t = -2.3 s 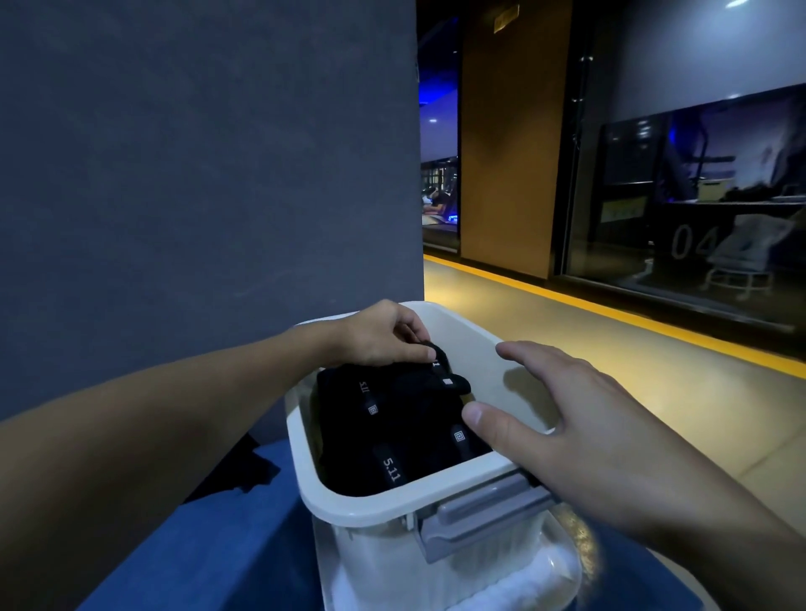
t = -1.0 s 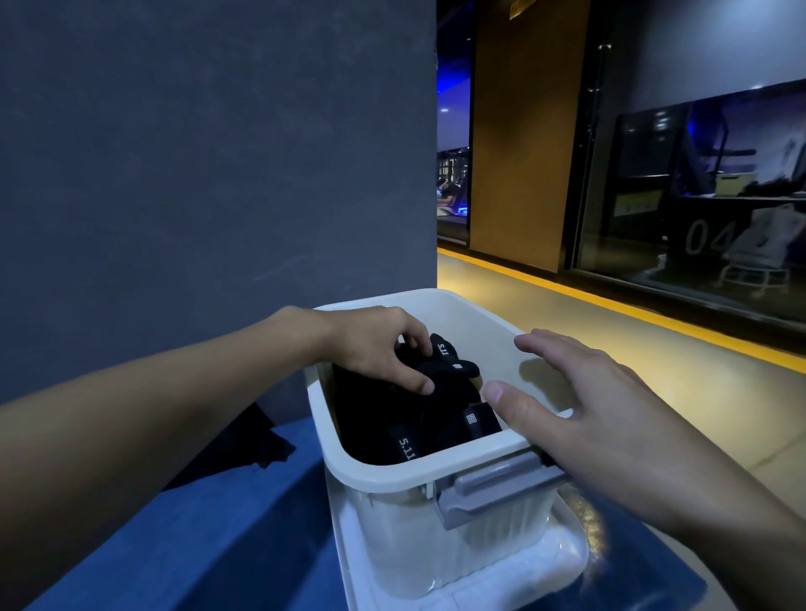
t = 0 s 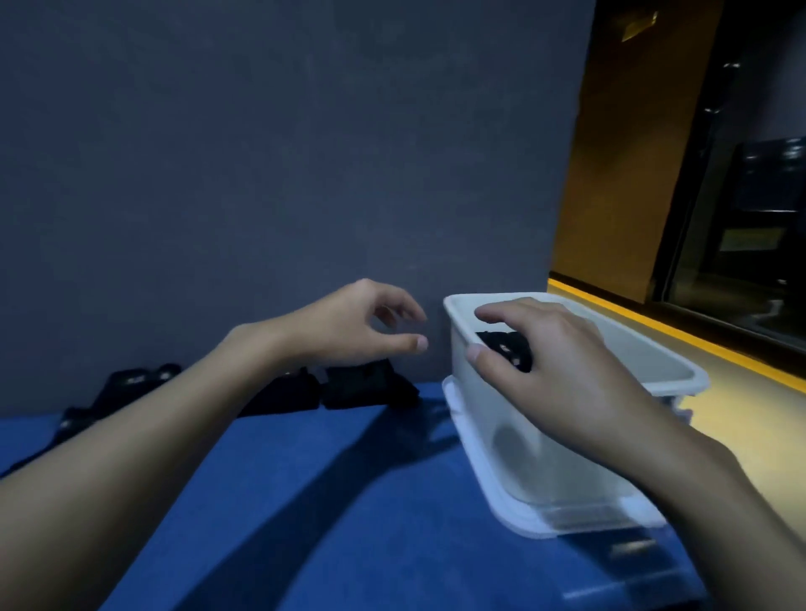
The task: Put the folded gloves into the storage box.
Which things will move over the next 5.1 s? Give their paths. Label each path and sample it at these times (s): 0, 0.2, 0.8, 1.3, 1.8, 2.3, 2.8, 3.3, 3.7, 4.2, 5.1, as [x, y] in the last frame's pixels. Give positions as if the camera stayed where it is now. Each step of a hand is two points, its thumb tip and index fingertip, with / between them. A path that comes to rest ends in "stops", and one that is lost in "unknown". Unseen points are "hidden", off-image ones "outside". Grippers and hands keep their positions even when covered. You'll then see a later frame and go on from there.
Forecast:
folded black gloves: [76, 425] [76, 425] [76, 425] [80, 461] [98, 483] [96, 483] [135, 432] [293, 342] [448, 299] [563, 316] [540, 371]
left hand: [427, 340]/[427, 322] [332, 360]/[334, 342] [80, 427]/[76, 399] [95, 428]/[77, 438] [116, 445]/[82, 481] [116, 447]/[101, 445] [162, 405]/[154, 389] [296, 303]/[282, 281] [451, 247]/[437, 229] [498, 316]/[487, 297] [492, 345]/[477, 329]
right hand: [464, 338]/[467, 299] [352, 365]/[356, 327] [128, 432]/[161, 390] [114, 441]/[139, 430] [125, 474]/[146, 452] [140, 486]/[157, 451] [178, 416]/[200, 391] [323, 343]/[307, 308] [458, 278]/[451, 251] [567, 310]/[560, 291] [534, 384]/[517, 361]

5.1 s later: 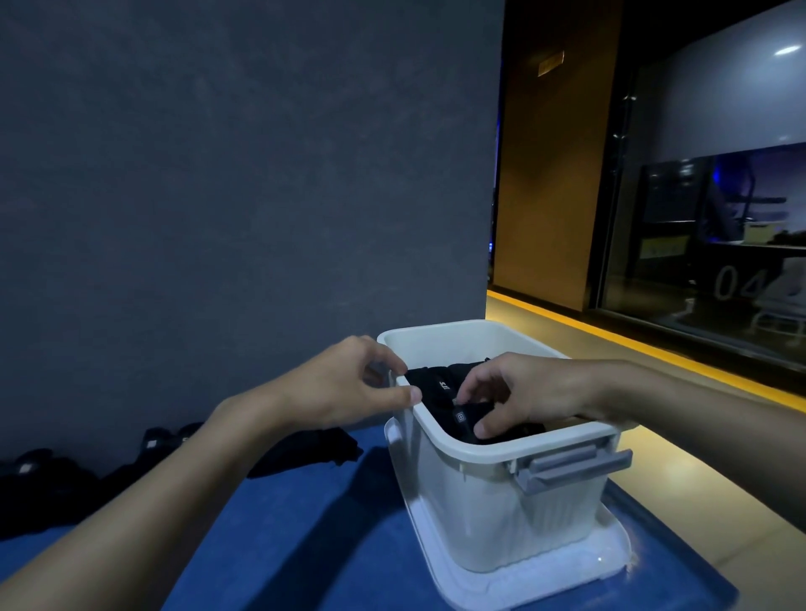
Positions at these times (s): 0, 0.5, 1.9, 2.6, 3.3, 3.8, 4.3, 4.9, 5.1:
folded black gloves: [309, 450] [309, 450] [309, 450] [309, 450] [284, 443] [278, 451] [275, 421] [259, 394] [311, 330]
left hand: [421, 393]/[408, 372] [430, 413]/[410, 370] [324, 418]/[319, 396] [174, 470]/[177, 440] [185, 499]/[189, 458] [184, 501]/[189, 460] [198, 453]/[188, 420] [236, 356]/[223, 325] [292, 289]/[275, 258]
right hand: [471, 431]/[453, 404] [469, 438]/[437, 410] [388, 391]/[375, 372] [272, 418]/[275, 407] [284, 427]/[315, 411] [290, 460]/[312, 422] [287, 422]/[321, 378] [259, 418]/[309, 349] [327, 388]/[382, 309]

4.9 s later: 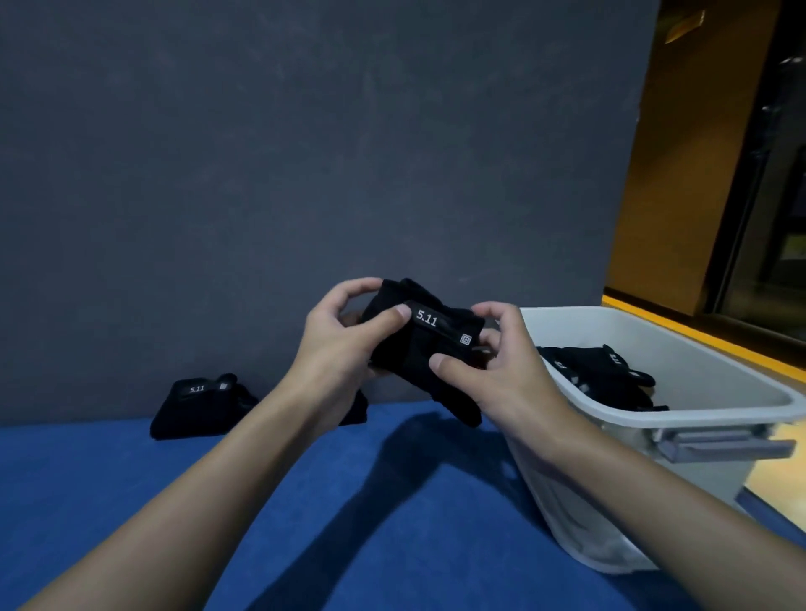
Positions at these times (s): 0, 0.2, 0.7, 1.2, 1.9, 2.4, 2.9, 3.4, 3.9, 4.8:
folded black gloves: [428, 343] [471, 294] [651, 332] [661, 385] [664, 397] [657, 397] [659, 395] [666, 390] stops
folded black gloves: [353, 409] [353, 409] [353, 409] [353, 409] [353, 409] [353, 409] [353, 409] [353, 409] [353, 409] [326, 402]
left hand: [405, 312]/[391, 286] [456, 259]/[438, 231] [648, 299]/[637, 279] [682, 373]/[667, 355] [661, 392]/[686, 365] [661, 403]/[683, 383] [658, 393]/[676, 373] [644, 354]/[651, 331] [428, 333]/[432, 322] [299, 414]/[305, 384]
right hand: [433, 360]/[466, 310] [493, 341]/[537, 280] [716, 382]/[731, 338] [722, 393]/[737, 338] [720, 391]/[736, 337] [718, 390]/[732, 334] [717, 388]/[733, 337] [678, 370]/[703, 323] [436, 338]/[450, 288] [332, 376]/[354, 378]

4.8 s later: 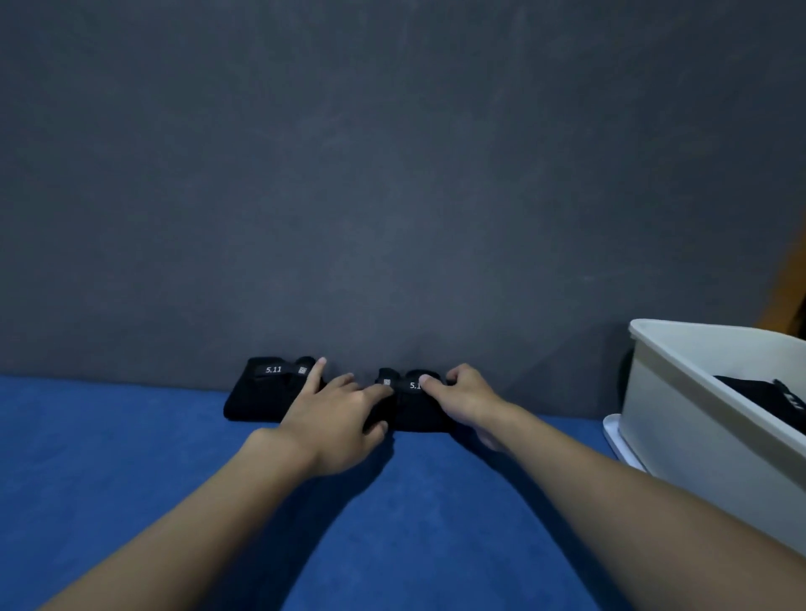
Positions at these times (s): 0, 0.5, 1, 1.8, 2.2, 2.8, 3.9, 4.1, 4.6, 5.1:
folded black gloves: [411, 402] [430, 427] [502, 354] outside outside [730, 383] [761, 388] [761, 388] [761, 388] [735, 386]
left hand: [386, 414]/[391, 378] [396, 414]/[403, 388] [467, 340]/[430, 288] [758, 256]/[657, 212] [752, 389]/[690, 347] [747, 387]/[750, 379] [747, 384]/[725, 366] [745, 384]/[719, 373] [741, 383]/[704, 358] [762, 390]/[778, 391]
right hand: [421, 374]/[441, 377] [433, 415]/[436, 405] [504, 347]/[507, 313] outside [792, 346]/[782, 307] [716, 366]/[708, 338] outside outside/[800, 405] outside/[773, 406] [753, 379]/[717, 342]

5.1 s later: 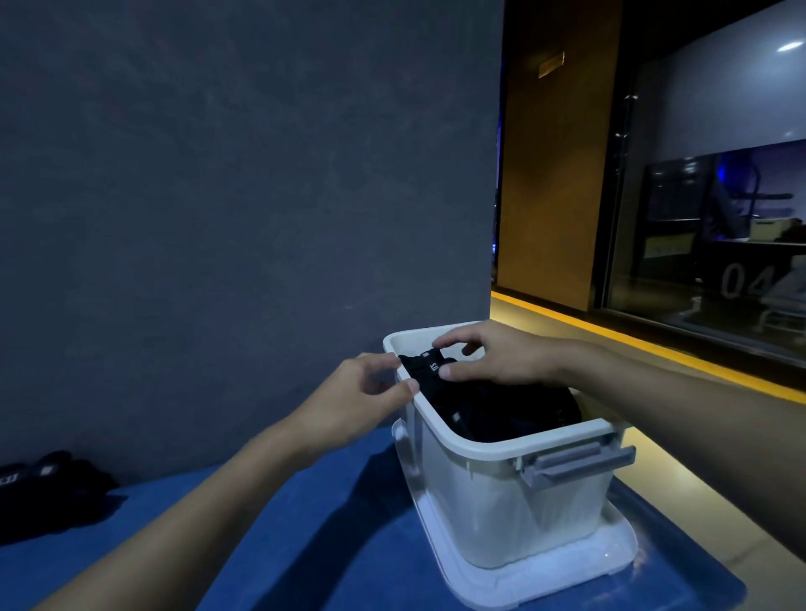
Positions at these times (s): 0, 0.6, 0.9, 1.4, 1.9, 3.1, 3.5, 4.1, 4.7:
folded black gloves: [50, 496] [50, 496] [50, 496] [50, 496] [8, 505] [235, 368] [433, 291] [492, 356] [488, 366]
left hand: [422, 380]/[434, 377] [417, 372]/[425, 365] [330, 379]/[334, 360] [15, 468]/[26, 460] outside [202, 338]/[183, 310] [423, 252]/[404, 232] [503, 334]/[492, 326] [499, 360]/[487, 348]
right hand: [436, 369]/[427, 343] [445, 376]/[436, 349] [390, 354]/[383, 338] [105, 461]/[116, 428] [14, 482]/[78, 453] [226, 372]/[263, 323] [492, 334]/[509, 289] [548, 368]/[546, 340] [562, 372]/[563, 340]

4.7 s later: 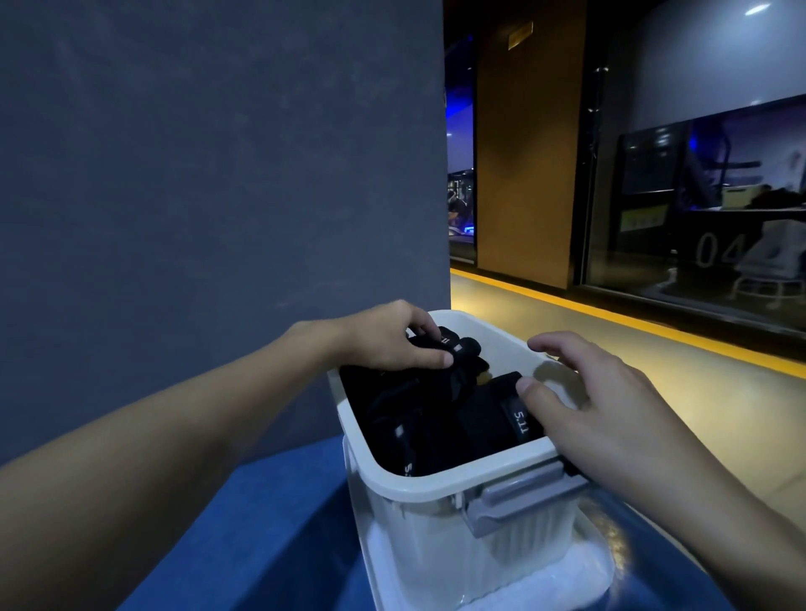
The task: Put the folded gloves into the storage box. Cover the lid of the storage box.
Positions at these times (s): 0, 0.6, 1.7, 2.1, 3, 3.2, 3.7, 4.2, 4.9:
white storage box: [460, 460] [460, 460] [460, 460] [460, 460] [459, 465] [455, 468] [167, 560] outside outside
left hand: [452, 356]/[442, 342] [460, 349]/[453, 337] [408, 410]/[405, 372] [409, 435]/[414, 377] [361, 486]/[381, 416] [347, 471]/[369, 405] outside/[63, 482] outside outside/[34, 585]
right hand: [516, 372]/[518, 331] [523, 368]/[522, 330] [482, 401]/[435, 318] [488, 416]/[443, 357] [509, 397]/[494, 335] [513, 399]/[495, 326] [277, 453]/[292, 360] [52, 529]/[71, 433] [266, 533]/[276, 523]

